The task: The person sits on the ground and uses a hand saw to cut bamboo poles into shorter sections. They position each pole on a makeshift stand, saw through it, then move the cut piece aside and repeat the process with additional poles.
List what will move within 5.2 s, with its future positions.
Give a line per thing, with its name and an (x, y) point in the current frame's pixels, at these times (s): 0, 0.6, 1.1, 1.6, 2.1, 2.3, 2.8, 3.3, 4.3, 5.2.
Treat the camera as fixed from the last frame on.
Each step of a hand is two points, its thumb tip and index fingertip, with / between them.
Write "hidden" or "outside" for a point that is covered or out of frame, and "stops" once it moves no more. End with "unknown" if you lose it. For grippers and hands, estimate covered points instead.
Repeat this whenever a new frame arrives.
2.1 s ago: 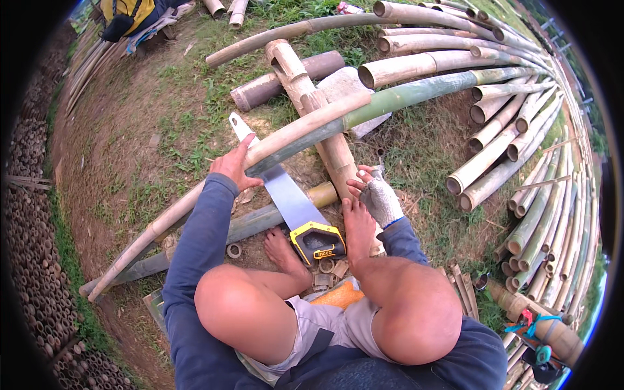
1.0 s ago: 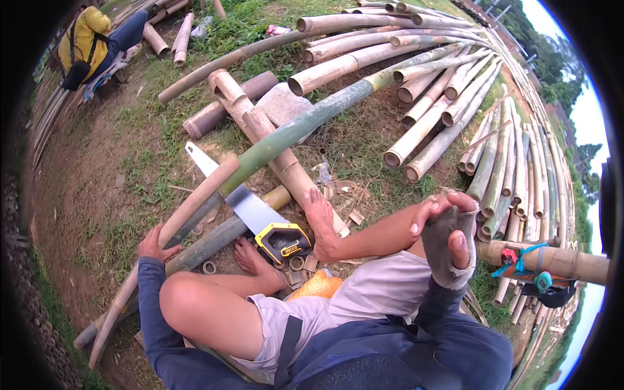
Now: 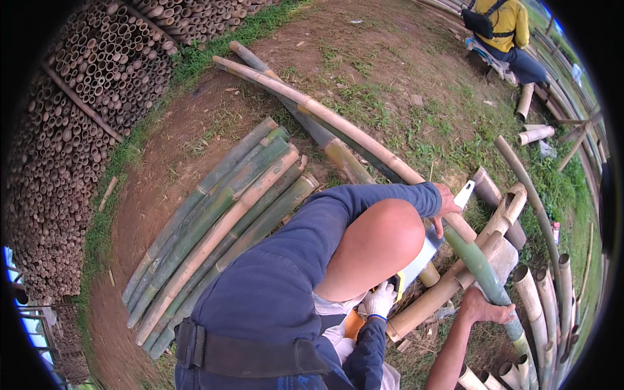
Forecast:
hand saw with yellow-black handle: (417, 261) (418, 329) (457, 325) (453, 271) (435, 290) (460, 245) (442, 276) (423, 300) (449, 253) (413, 310)
pale split bamboo strip: (351, 132) (354, 137) (402, 163) (418, 166) (424, 169) (426, 172) (423, 170) (396, 187) stops
left hand: (435, 240)/(452, 212) (449, 237)/(453, 210) (436, 239)/(452, 206) (434, 236)/(450, 207) (432, 236)/(447, 207) (432, 235)/(448, 205) (432, 235)/(447, 207) (428, 232)/(452, 209) (436, 235)/(451, 215) (434, 235)/(449, 216)
right hand: (368, 292)/(382, 284) (375, 341)/(392, 330) (419, 342)/(433, 340) (425, 305)/(441, 304) (402, 323)/(433, 321) (433, 282)/(456, 280) (411, 310)/(437, 310) (386, 332)/(416, 333) (432, 282)/(453, 279) (374, 343)/(402, 342)

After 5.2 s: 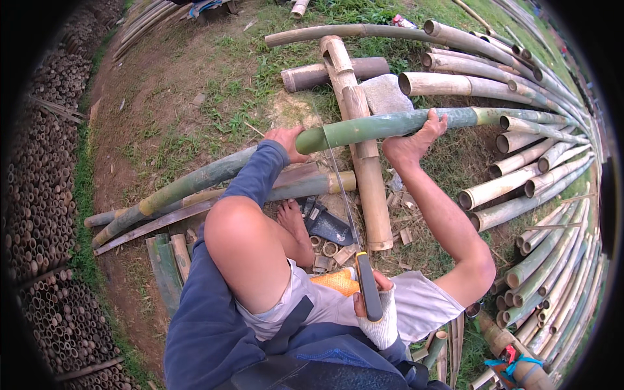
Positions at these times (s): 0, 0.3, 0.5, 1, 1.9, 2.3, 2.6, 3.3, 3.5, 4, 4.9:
hand saw with yellow-black handle: (352, 226) (329, 152) (355, 244) (344, 202) (347, 201) (333, 163) (332, 149) (334, 163) (330, 161) (337, 176) (336, 163)
left hand: (306, 159)/(300, 133) (306, 159)/(301, 132) (307, 160)/(301, 133) (308, 158)/(299, 133) (309, 157)/(302, 132) (313, 160)/(305, 129) (317, 154)/(309, 125) (317, 162)/(310, 138) (319, 161)/(312, 141) (319, 161)/(312, 136) (307, 149)/(310, 126)
right hand: (352, 285)/(368, 262) (333, 202)/(346, 178) (355, 303)/(371, 284) (345, 257)/(359, 230) (349, 256)/(361, 229) (332, 209)/(348, 189) (330, 187)/(344, 164) (338, 213)/(352, 189) (337, 203)/(351, 177) (344, 226)/(360, 202) (339, 219)/(358, 193)

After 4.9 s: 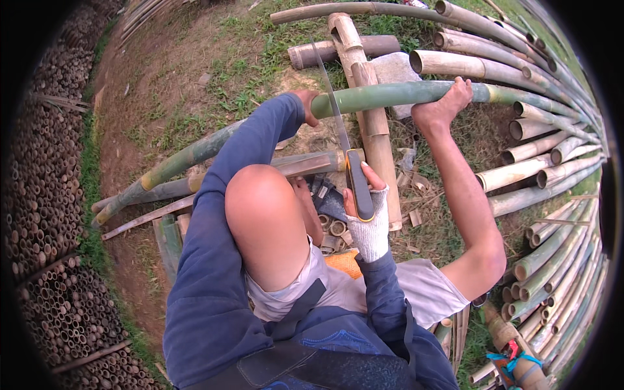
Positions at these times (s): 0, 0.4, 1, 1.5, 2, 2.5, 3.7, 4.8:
hand saw with yellow-black handle: (344, 139) (343, 142) (343, 142) (345, 153) (352, 186) (351, 185) (351, 199) (339, 152)
left hand: (314, 125)/(318, 102) (315, 126)/(320, 106) (316, 126)/(319, 106) (319, 124)/(317, 91) (319, 123)/(323, 94) (318, 122)/(320, 90) (313, 119)/(310, 95) (314, 120)/(311, 95)
right hand: (347, 197)/(366, 171) (349, 203)/(368, 177) (342, 199)/(362, 174) (339, 214)/(361, 190) (348, 247)/(371, 224) (351, 244)/(370, 218) (349, 253)/(367, 229) (341, 206)/(357, 181)

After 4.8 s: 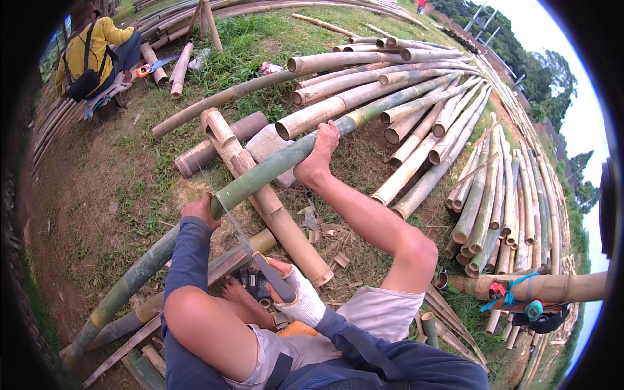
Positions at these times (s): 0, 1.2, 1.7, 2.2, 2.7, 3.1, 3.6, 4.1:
hand saw with yellow-black handle: (248, 244) (255, 251) (234, 218) (226, 206) (232, 213) (283, 276) (280, 272) (242, 227)
right hand: (270, 287)/(273, 261) (279, 292)/(279, 266) (260, 260)/(259, 235) (248, 242)/(247, 219) (255, 254)/(254, 229) (312, 320)/(312, 299) (304, 312)/(304, 291) (268, 267)/(268, 244)

